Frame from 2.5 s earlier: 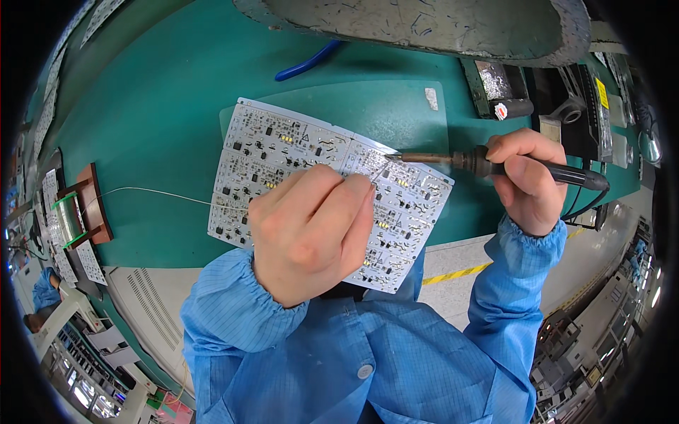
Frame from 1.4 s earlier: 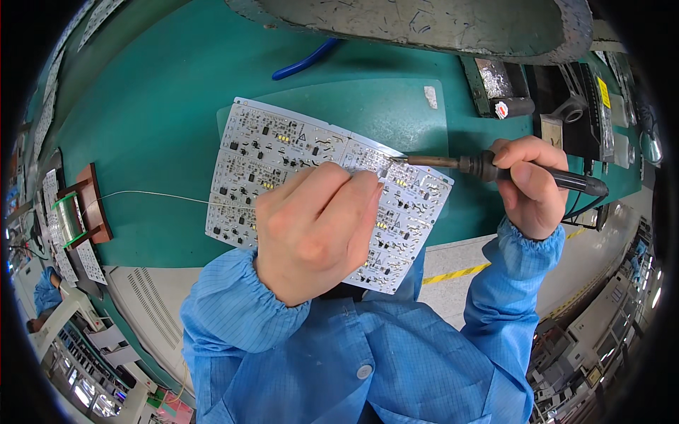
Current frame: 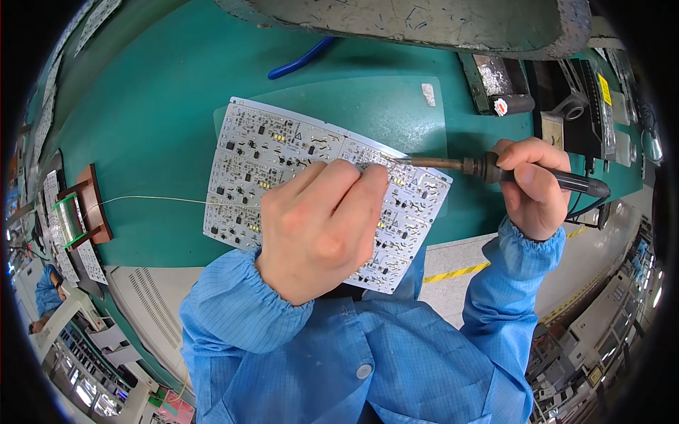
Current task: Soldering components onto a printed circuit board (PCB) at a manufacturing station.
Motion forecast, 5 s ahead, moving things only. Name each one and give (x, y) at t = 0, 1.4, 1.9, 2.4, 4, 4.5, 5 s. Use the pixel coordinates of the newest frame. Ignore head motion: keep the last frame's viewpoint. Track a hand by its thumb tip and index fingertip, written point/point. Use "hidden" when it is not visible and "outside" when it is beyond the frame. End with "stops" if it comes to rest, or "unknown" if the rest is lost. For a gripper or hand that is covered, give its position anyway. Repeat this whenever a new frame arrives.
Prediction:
black-handled soldering iron: (501, 169) (499, 171) (500, 174) (513, 201) (491, 191) (489, 187) (489, 182)
left hand: (363, 195)/(380, 174) (366, 194)/(383, 172) (354, 227)/(367, 212) (365, 173)/(377, 154) stops
right hand: (528, 171)/(500, 156) (526, 174)/(502, 161) (527, 177)/(504, 164) (537, 225)/(521, 191) (508, 212)/(494, 192) (510, 207)/(492, 188) (510, 202)/(493, 181)

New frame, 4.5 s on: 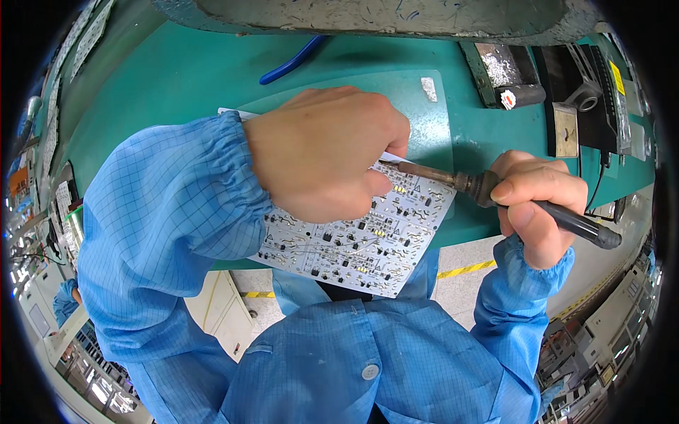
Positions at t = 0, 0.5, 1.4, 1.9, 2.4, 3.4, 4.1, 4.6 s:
white circuit board panel: (334, 207) (335, 207) (336, 208) (337, 207) (335, 206) (328, 206) (295, 268) (293, 252)
black-handled soldering iron: (495, 191) (496, 186) (509, 186) (512, 189) (515, 192) (503, 221) (537, 423) (546, 386)
left hand: (368, 181)/(379, 158) (367, 181)/(378, 155) (368, 182)/(380, 153) (367, 180)/(380, 154) (367, 184)/(380, 158) (243, 198)/(220, 189) (219, 167)/(190, 159) (206, 194)/(174, 170)
right hand: (519, 214)/(499, 193) (518, 208)/(500, 184) (541, 203)/(518, 182) (541, 209)/(522, 183) (545, 211)/(525, 186) (430, 241)/(507, 214) (409, 400)/outside (434, 337)/outside

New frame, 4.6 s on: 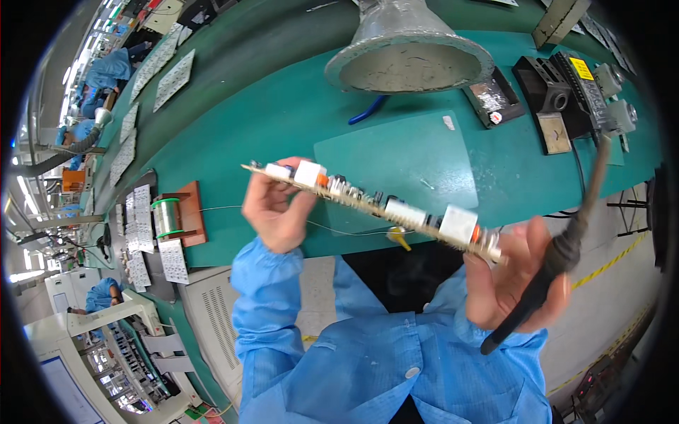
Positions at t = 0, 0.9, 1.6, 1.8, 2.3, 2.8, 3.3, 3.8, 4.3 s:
white circuit board panel: (373, 207) (382, 215) (385, 214) (389, 206) (384, 211) stops
black-handled soldering iron: (560, 258) (490, 205) (507, 206) (507, 208) (502, 213) (488, 210) (483, 204) (480, 199) (476, 192)
left hand: (312, 184)/(293, 165) (408, 196)/(411, 188) (404, 195)/(410, 180) (413, 198)/(420, 180) (403, 205)/(413, 190) stops
right hand: (468, 259)/(563, 281) (444, 242)/(493, 201) (520, 233)/(514, 212) (518, 234)/(513, 213) (515, 238)/(508, 216) (501, 230)/(492, 212) (498, 222)/(487, 203) (497, 217)/(483, 201) (492, 208)/(480, 192)

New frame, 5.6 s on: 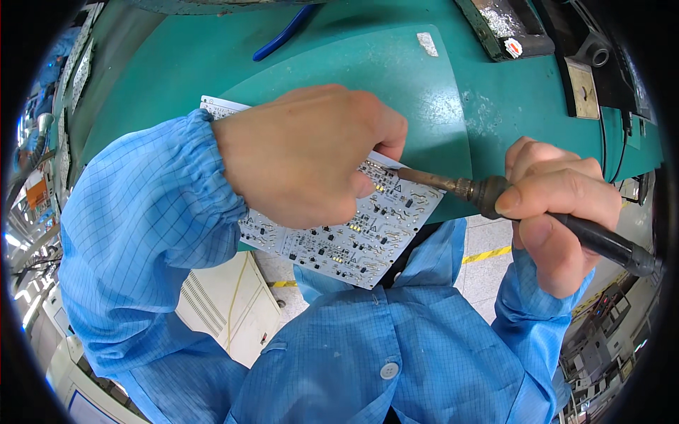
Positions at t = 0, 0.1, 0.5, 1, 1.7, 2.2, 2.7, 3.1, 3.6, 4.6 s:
white circuit board panel: (316, 196) (318, 196) (316, 191) (309, 196) (254, 272) (268, 275) (260, 325) outside (377, 313) (307, 265)
black-handled soldering iron: (503, 199) (514, 201) (537, 116) (499, 219) (569, 377) (548, 346) (554, 411) hidden (523, 343) (482, 394)
left hand: (351, 179)/(371, 156) (354, 177)/(374, 153) (353, 173)/(381, 140) (239, 177)/(217, 144) (176, 170)/(164, 166) (171, 165)/(184, 157) (211, 403)/(82, 358) outside (295, 332)/(261, 335) (285, 310)/(272, 286)
right hand: (530, 234)/(514, 201) (544, 241)/(529, 204) (522, 128)/(532, 100) (414, 245)/(504, 225) (425, 321)/(559, 421) (452, 324)/(563, 353) (414, 334)/(586, 412) unknown

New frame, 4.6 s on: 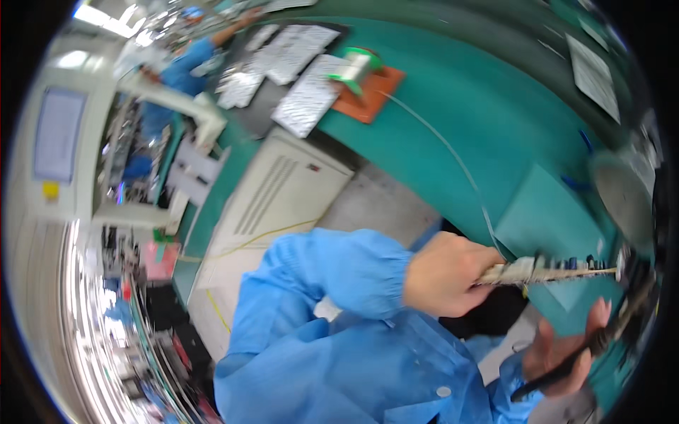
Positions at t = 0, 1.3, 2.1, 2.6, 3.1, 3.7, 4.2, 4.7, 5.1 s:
white circuit board panel: (552, 272) (523, 218) (523, 219) (523, 218) (526, 313) (520, 343) (564, 239) (528, 262) (518, 217)
black-handled soldering iron: (594, 343) (516, 306) (517, 307) (523, 311) (606, 300) (611, 339) (600, 334) (613, 307) (606, 310)
left hand: (482, 286)/(494, 268) (484, 242)/(496, 216) (484, 241)/(494, 216) (481, 241)/(493, 216) (483, 283)/(499, 260) (494, 278)/(498, 256) (547, 219)/(544, 205) (487, 249)/(496, 226) (496, 276)/(503, 243)
right hand: (567, 348)/(595, 339) (510, 325)/(517, 312) (513, 325)/(518, 314) (522, 330)/(527, 320) (594, 330)/(601, 309) (594, 362)/(598, 324) (571, 320)/(605, 336) (586, 312)/(615, 306) (594, 320)/(605, 305)

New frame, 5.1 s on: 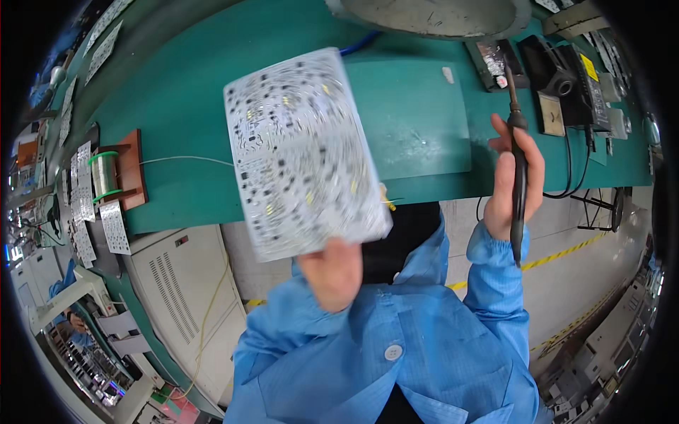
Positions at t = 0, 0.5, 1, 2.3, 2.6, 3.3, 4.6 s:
white circuit board panel: (302, 154) (309, 139) (300, 146) (293, 158) (294, 154) (299, 145) outside
black-handled soldering iron: (518, 132) (469, 216) (451, 203) (464, 205) (467, 206) (526, 162) (523, 145)
left hand: (331, 234)/(316, 190) (363, 227)/(370, 201) (367, 229)/(372, 204) (366, 235)/(374, 206) unknown
right hand: (511, 157)/(512, 126) (479, 247)/(481, 214) (462, 235)/(468, 203) (477, 228)/(477, 200) (482, 230)/(481, 199) (537, 188)/(534, 161) (516, 164)/(524, 140)

